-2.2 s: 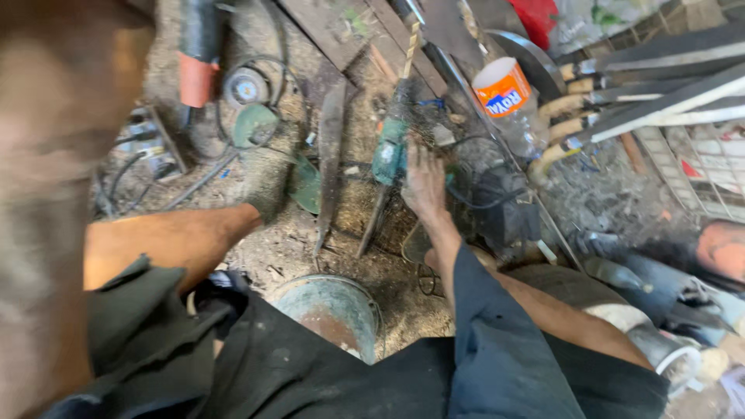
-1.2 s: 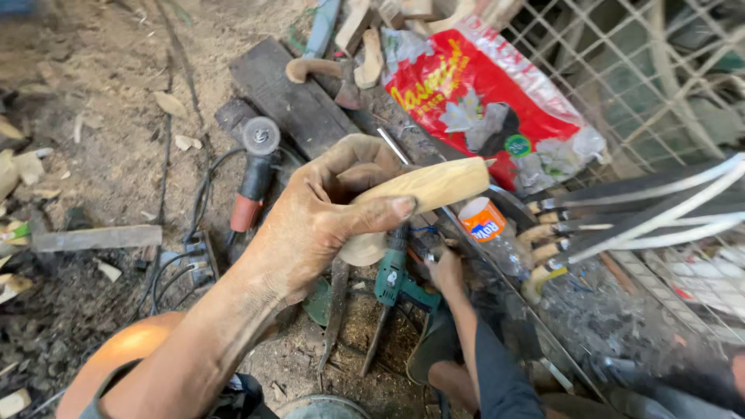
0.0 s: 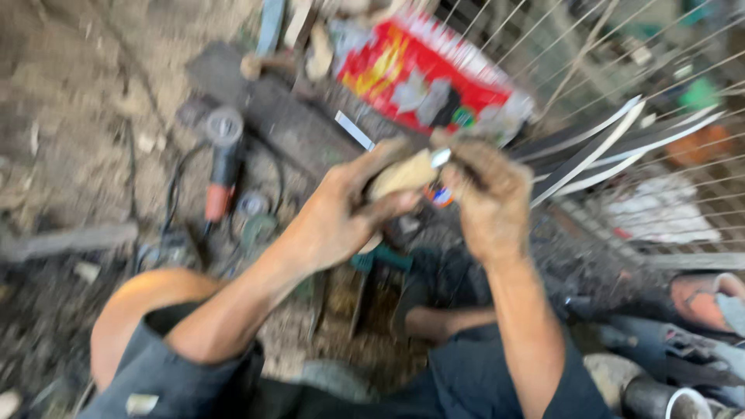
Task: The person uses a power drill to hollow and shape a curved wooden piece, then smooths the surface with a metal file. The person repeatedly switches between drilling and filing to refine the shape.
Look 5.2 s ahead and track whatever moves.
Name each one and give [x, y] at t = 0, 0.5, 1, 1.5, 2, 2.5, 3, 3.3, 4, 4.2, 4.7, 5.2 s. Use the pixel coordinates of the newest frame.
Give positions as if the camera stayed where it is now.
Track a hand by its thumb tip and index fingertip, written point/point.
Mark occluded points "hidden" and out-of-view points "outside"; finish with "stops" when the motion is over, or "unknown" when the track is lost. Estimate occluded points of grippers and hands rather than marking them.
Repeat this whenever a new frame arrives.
curved wooden handle: [393, 186] [314, 223] [295, 178] [315, 203] [359, 247] [386, 247] [401, 250] [406, 253] [409, 245] [412, 249] [412, 259] [401, 242]
long machete blade: [318, 300] [318, 300] [325, 322] [383, 159] outside outside [729, 120] [719, 113] [684, 78] [651, 74] [605, 71] outside
small metal ferrule ring: [440, 158] [380, 131] [306, 97] [345, 112] [422, 192] [430, 203] [450, 203] [449, 199] [447, 196] [448, 194] [437, 206] [419, 199]
left hand: [414, 201]/[413, 147] [314, 138]/[327, 147] [289, 108]/[302, 90] [337, 122]/[350, 108] [413, 207]/[414, 180] [440, 220]/[442, 189] [463, 220]/[466, 189] [449, 223]/[459, 191] [444, 223]/[454, 189] [444, 217]/[455, 191] [437, 176]/[455, 208] [430, 124]/[448, 111]
right hand: [439, 171]/[441, 142] [370, 159]/[361, 150] [321, 229]/[331, 233] [383, 165]/[365, 181] [656, 135]/[662, 107] [644, 148]/[647, 123] [554, 150]/[551, 131] [562, 143]/[559, 121] [537, 130]/[525, 106] [531, 117]/[513, 101] [503, 129]/[482, 113] [391, 242]/[416, 156]

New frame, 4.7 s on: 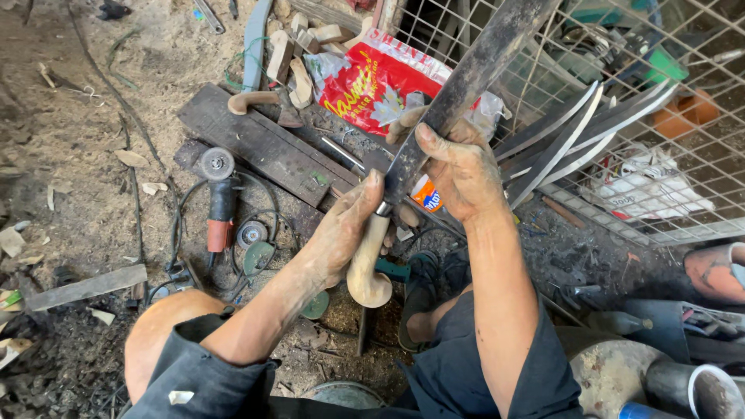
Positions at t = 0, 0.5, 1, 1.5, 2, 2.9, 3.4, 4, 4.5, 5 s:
curved wooden handle: [368, 258] [357, 244] [345, 230] [325, 236] [322, 233] hidden hidden [307, 179] [340, 187] [386, 233]
long machete blade: [475, 72] [380, 32] [306, 83] [266, 11] [239, 26] hidden hidden [274, 77] outside outside
small metal ferrule ring: [384, 208] [367, 204] [349, 200] [321, 205] [315, 212] hidden hidden hidden [338, 121] [383, 175]
left hand: [377, 180]/[403, 209] [354, 135]/[378, 125] outside outside [276, 18]/outside [312, 47]/[286, 9] [316, 67]/[311, 46] [294, 130]/[267, 93] outside [376, 58]/outside
right hand: [423, 133]/[407, 123] [352, 247]/[364, 169] [324, 255]/[320, 227] [288, 243]/[315, 203] [292, 217]/[308, 201] [292, 170]/[308, 145] [296, 144]/[310, 124] [287, 178]/[289, 175] [312, 169]/[322, 169] [360, 217]/[362, 198]

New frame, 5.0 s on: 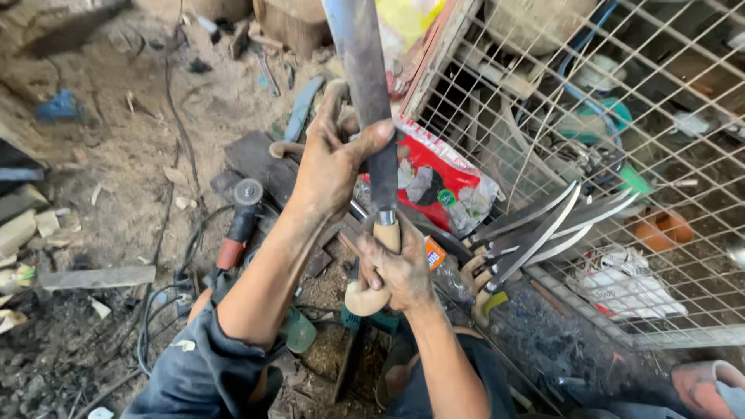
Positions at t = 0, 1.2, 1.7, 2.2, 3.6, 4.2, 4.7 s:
curved wooden handle: [380, 265] [389, 269] [387, 271] [381, 273] [369, 287] [368, 293] [367, 298]
long machete blade: [365, 76] [370, 90] [373, 104] [378, 98] [341, 100] [360, 110] [353, 115]
small metal ferrule ring: [385, 216] [397, 215] [399, 219] [392, 219] [375, 233] [379, 242] [375, 246]
left hand: [392, 128]/[371, 86] [401, 217]/[410, 173] [402, 225]/[410, 189] [369, 83]/[399, 89] [353, 98]/[364, 101] [372, 126]/[378, 127] [366, 133]/[366, 140]
right hand: [360, 246]/[366, 234] [375, 240]/[390, 203] [382, 241]/[392, 208] [415, 218]/[371, 239] [393, 228]/[363, 234] [409, 229]/[362, 226] [415, 229]/[356, 236]

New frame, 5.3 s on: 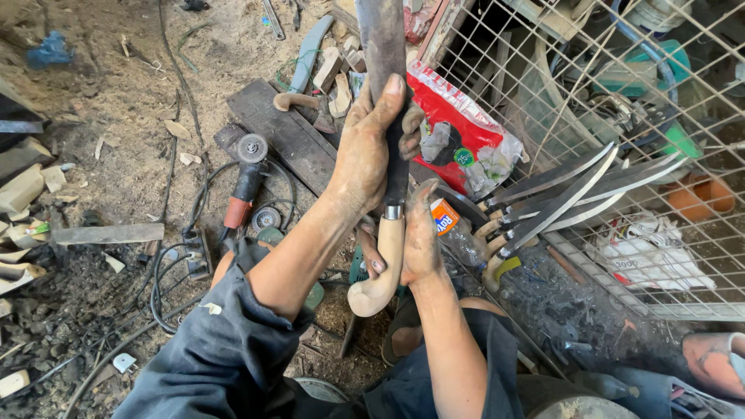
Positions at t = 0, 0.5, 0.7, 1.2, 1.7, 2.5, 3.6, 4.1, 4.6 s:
curved wooden handle: [385, 268] [388, 259] [388, 256] [391, 266] [393, 257] [430, 241] [430, 253] [430, 256] [424, 258]
long machete blade: [384, 52] [390, 94] [391, 95] [400, 94] [453, 89] [558, 95] [569, 121] [581, 124] [583, 121]
small metal ferrule ring: [392, 212] [398, 197] [398, 194] [400, 204] [417, 203] [466, 211] [462, 226] [463, 231] [454, 234]
left hand: [396, 79]/[406, 86] [398, 94]/[405, 89] [399, 96]/[408, 92] [408, 99]/[421, 95] [420, 118]/[422, 102] [426, 268]/[435, 218] [438, 271]/[457, 215] [440, 277]/[457, 221] [436, 276]/[447, 221]
right hand: [440, 185]/[363, 203] [452, 182]/[383, 192] [451, 176]/[387, 184] [449, 180]/[381, 192] [450, 176]/[408, 195] [570, 114]/[521, 117] [555, 142]/[528, 141] [561, 153]/[537, 154] [564, 156]/[529, 166]

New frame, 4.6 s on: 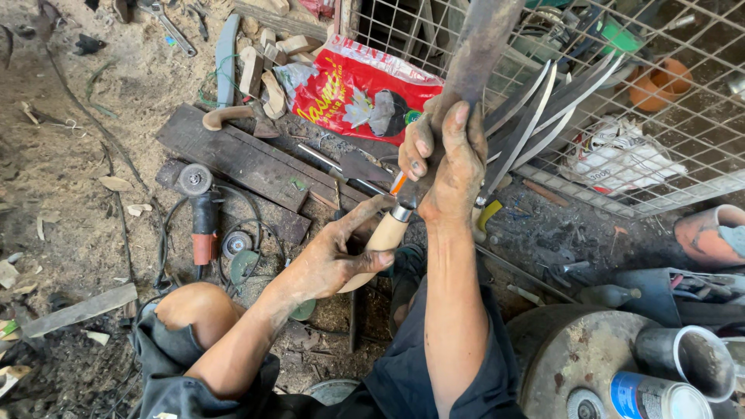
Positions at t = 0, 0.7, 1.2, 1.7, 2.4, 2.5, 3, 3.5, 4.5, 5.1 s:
curved wooden handle: [378, 247] [384, 264] [390, 258] [394, 266] [395, 290] [395, 298] [393, 286] [395, 288] [380, 287] [351, 235]
long machete blade: [473, 64] [432, 77] [424, 81] [426, 101] [449, 95] [446, 99] [455, 94] [466, 93] [464, 87] [339, 31]
small metal ferrule ring: [400, 213] [409, 213] [410, 198] [414, 205] [423, 230] [427, 238] [422, 229] [424, 231] [412, 228] [364, 180]
left hand: [392, 261]/[391, 202] [400, 258]/[406, 208] [408, 233]/[414, 204] [401, 212]/[420, 214] [408, 223]/[429, 231] [412, 230]/[431, 242] [405, 220]/[426, 231] [405, 222]/[425, 235] [413, 242]/[423, 227] unknown
right hand: [466, 107]/[440, 127] [437, 106]/[412, 109] [425, 114]/[409, 119] [433, 128]/[416, 132] [448, 119]/[430, 138] [451, 122]/[432, 143] [456, 121]/[434, 134] [473, 117]/[440, 126] [477, 118]/[443, 125] [272, 125]/[270, 132]

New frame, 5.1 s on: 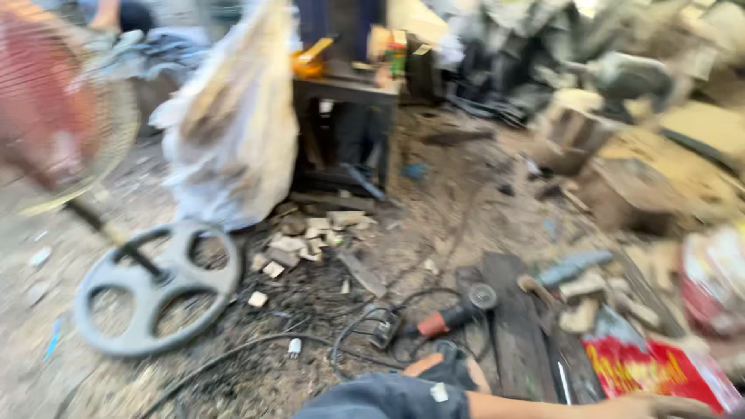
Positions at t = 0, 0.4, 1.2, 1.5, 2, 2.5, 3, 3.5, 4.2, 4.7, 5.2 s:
long machete blade: outside [744, 286] [660, 277] [671, 301] [660, 310] [670, 325] [645, 308] [651, 320] [647, 320] [656, 321] [574, 268]
right hand: [694, 379]/[669, 372] outside outside outside outside outside outside outside outside outside outside

